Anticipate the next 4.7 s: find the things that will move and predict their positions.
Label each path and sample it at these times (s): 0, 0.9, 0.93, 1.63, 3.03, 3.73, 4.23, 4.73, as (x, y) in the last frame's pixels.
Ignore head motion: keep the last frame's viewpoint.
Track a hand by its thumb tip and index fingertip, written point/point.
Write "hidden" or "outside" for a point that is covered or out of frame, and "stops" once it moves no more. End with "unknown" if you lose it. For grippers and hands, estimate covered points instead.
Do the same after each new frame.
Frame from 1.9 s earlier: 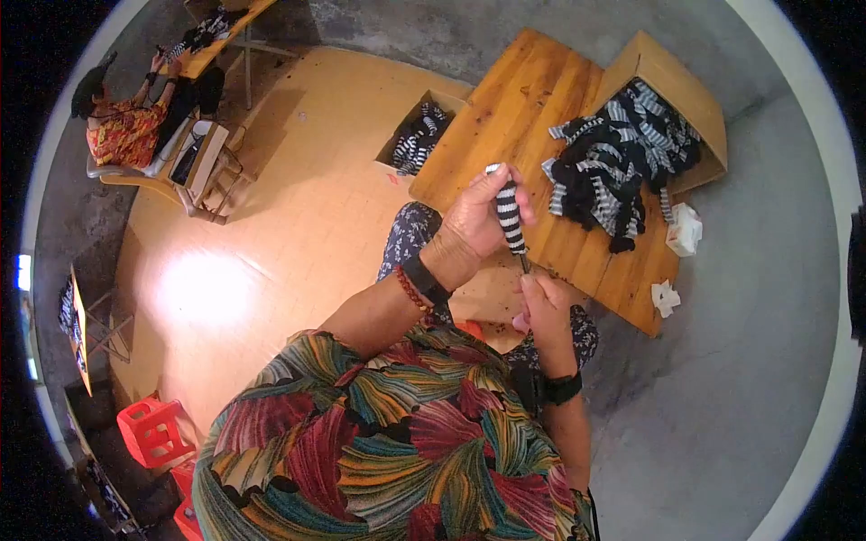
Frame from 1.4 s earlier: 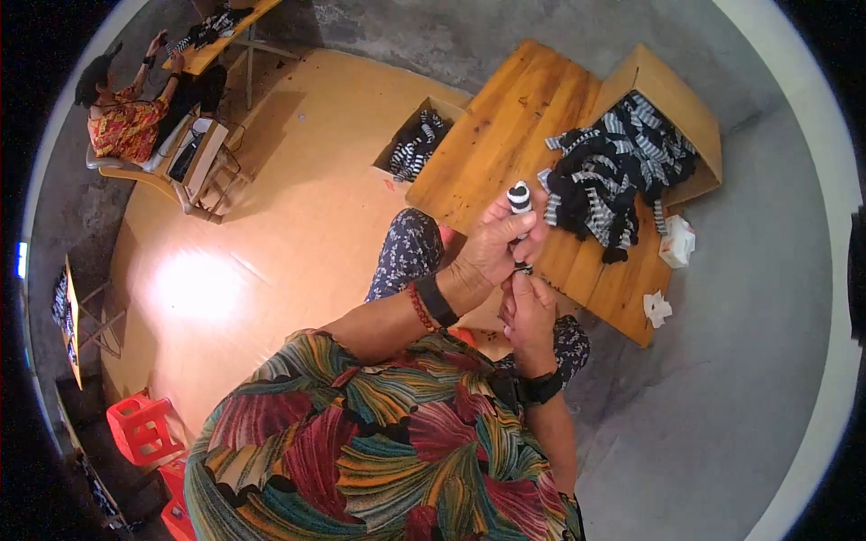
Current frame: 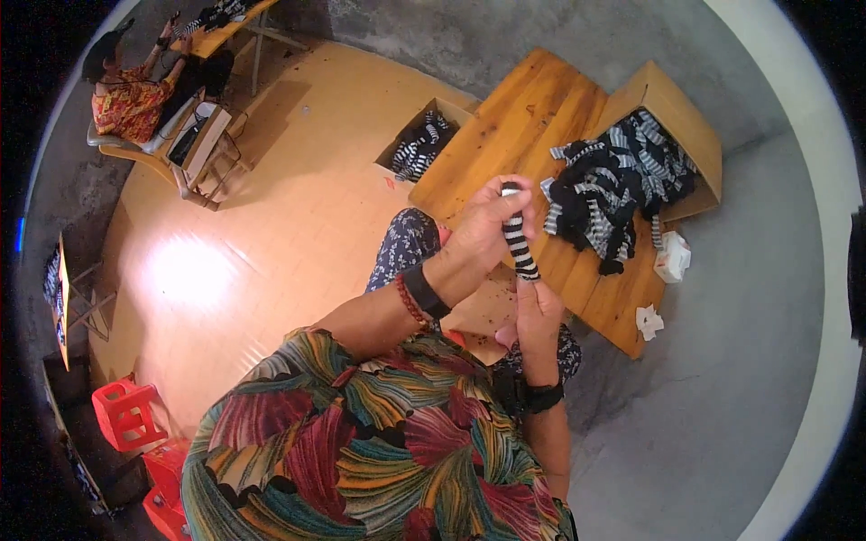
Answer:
left hand: (522, 191)/(529, 183) (543, 211)/(548, 191) (543, 215)/(549, 194) (519, 170)/(528, 161) (548, 230)/(560, 204) (534, 197)/(547, 198) (544, 204)/(542, 199) (539, 217)/(536, 210)
right hand: (523, 279)/(514, 292) (522, 282)/(516, 302) (522, 279)/(514, 298) (530, 284)/(528, 298) (527, 284)/(516, 299) (539, 294)/(535, 310) (529, 290)/(520, 306) (525, 270)/(517, 285)

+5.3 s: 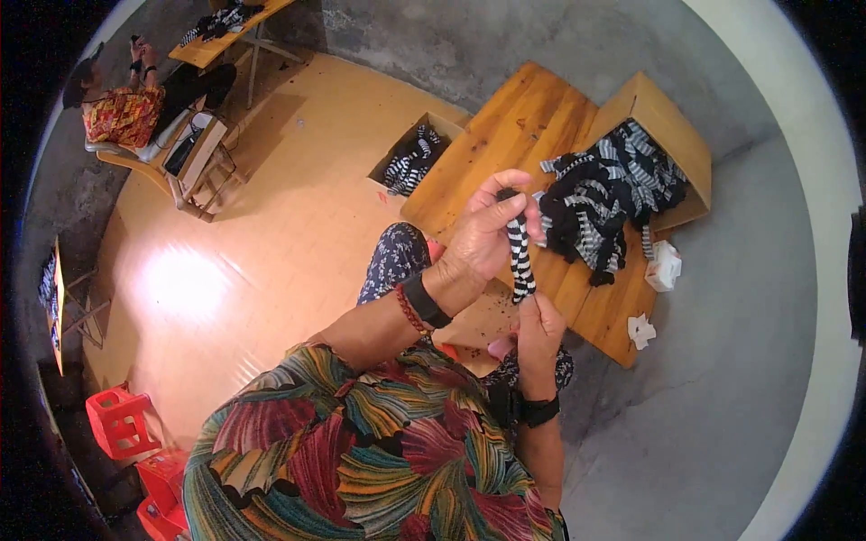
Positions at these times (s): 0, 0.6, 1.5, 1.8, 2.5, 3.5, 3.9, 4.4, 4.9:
black and white striped fabric limb: (518, 246) (517, 250) (524, 248) (520, 247) (518, 250) (507, 240) (533, 249) (547, 249) (534, 259)
left hand: (520, 195)/(528, 179) (523, 209)/(536, 182) (531, 224)/(544, 231) (528, 224)/(537, 227) (520, 222)/(532, 222) (523, 215)/(521, 207) (516, 198)/(527, 195) (525, 224)/(531, 213) (529, 203)/(548, 205)
right hand: (523, 299)/(519, 309) (522, 299)/(516, 313) (521, 297)/(512, 310) (525, 293)/(516, 311) (523, 292)/(511, 306) (506, 287)/(490, 301) (536, 300)/(524, 316) (547, 305)/(533, 320) (539, 306)/(526, 322)

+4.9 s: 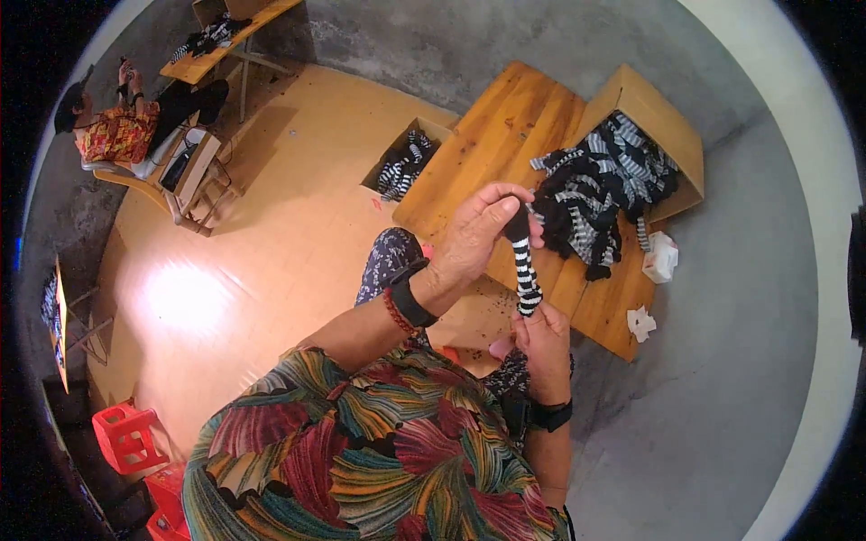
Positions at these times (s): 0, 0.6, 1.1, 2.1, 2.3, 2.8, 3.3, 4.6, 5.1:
black and white striped fabric limb: (522, 254) (523, 250) (525, 253) (534, 254) (540, 253) (531, 252) (532, 256) (541, 261) (531, 260)
left hand: (512, 198)/(532, 200) (527, 205)/(539, 207) (517, 194)/(541, 206) (531, 212)/(535, 218) (537, 220)/(529, 237) (514, 202)/(547, 182) (549, 218)/(552, 213) (514, 219)/(539, 181) (525, 208)/(529, 209)

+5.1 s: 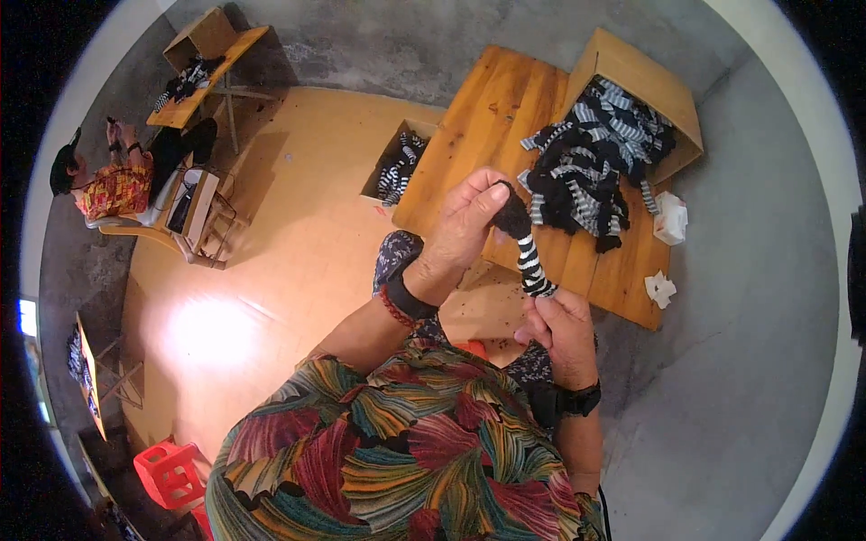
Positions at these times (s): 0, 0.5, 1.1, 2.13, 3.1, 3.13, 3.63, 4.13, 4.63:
black and white striped fabric limb: (525, 242) (524, 247) (514, 251) (535, 232) (547, 228) (549, 228) (535, 228) (539, 232) (531, 234)
left hand: (506, 192)/(513, 192) (523, 218)/(515, 213) (521, 215)/(533, 190) (515, 232)/(518, 235) (522, 231)/(530, 235) (520, 228)/(527, 229) (529, 207)/(533, 210) (526, 233)/(535, 211) (530, 190)/(538, 186)
right hand: (542, 297)/(531, 309) (543, 301)/(536, 315) (521, 301)/(514, 317) (538, 282)/(533, 299) (550, 267)/(535, 282) (551, 269)/(537, 285) (549, 279)/(538, 293) (546, 280)/(534, 296) (534, 281)/(531, 296)

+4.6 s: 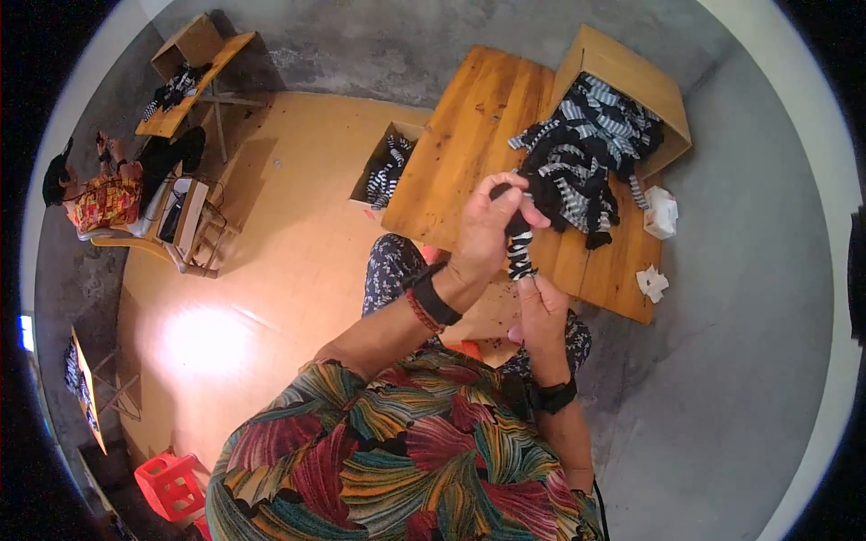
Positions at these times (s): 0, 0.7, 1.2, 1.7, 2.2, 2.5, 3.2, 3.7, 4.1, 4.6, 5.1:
black and white striped fabric limb: (518, 233) (506, 228) (508, 232) (493, 221) (486, 233) (495, 227) (507, 236) (506, 236) (514, 239) (507, 242) (501, 240)
thin dark metal rod: hidden hidden (499, 328) (512, 279) hidden hidden hidden hidden hidden hidden hidden
left hand: (515, 189)/(523, 184) (487, 182)/(503, 183) (523, 223)/(534, 187) (476, 164)/(492, 176) (487, 191)/(497, 197) (467, 165)/(487, 185) (483, 171)/(500, 175) (507, 189)/(518, 190) (481, 167)/(504, 178) (511, 192)/(517, 184) (496, 189)/(501, 176)
right hand: (523, 279)/(520, 295) (518, 276)/(516, 292) (507, 276)/(497, 292) (512, 280)/(503, 288) (499, 295)/(492, 307) (516, 280)/(514, 285) (527, 295)/(523, 294) (513, 296)/(504, 307) (546, 305)/(548, 297) (514, 295)/(507, 301) (513, 297)/(506, 307)

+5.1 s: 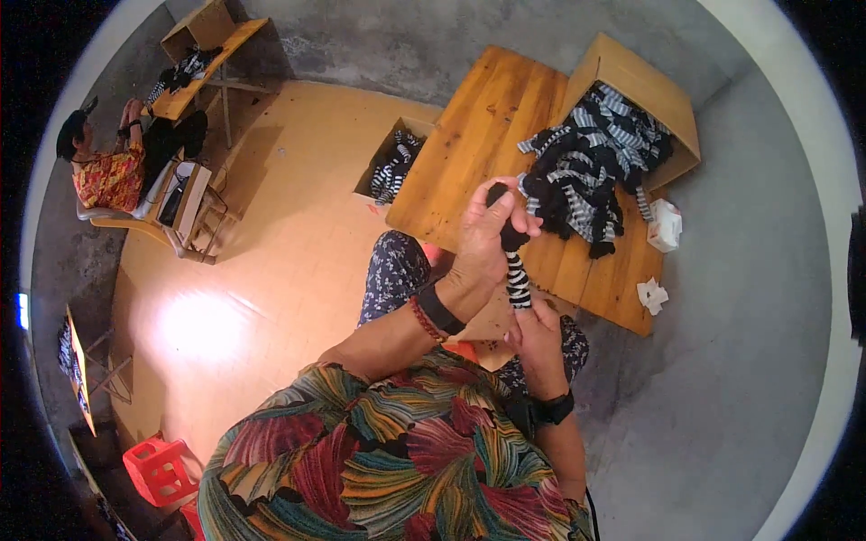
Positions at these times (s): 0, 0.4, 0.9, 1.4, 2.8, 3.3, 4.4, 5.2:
black and white striped fabric limb: (511, 246) (504, 244) (530, 248) (513, 292) (533, 269) (534, 264) (534, 249) (522, 244)
left hand: (512, 195)/(516, 182) (513, 207)/(524, 197) (509, 199)/(509, 210) (542, 259)/(525, 266) (544, 253)/(546, 227) (517, 222)/(526, 228) (523, 209)/(529, 226) (509, 204)/(521, 196)
right hand: (518, 304)/(510, 313) (512, 300)/(506, 309) (569, 303)/(573, 312) (574, 313)/(595, 325) (532, 312)/(527, 340) (556, 315)/(547, 333) (561, 300)/(557, 315) (530, 297)/(524, 315)

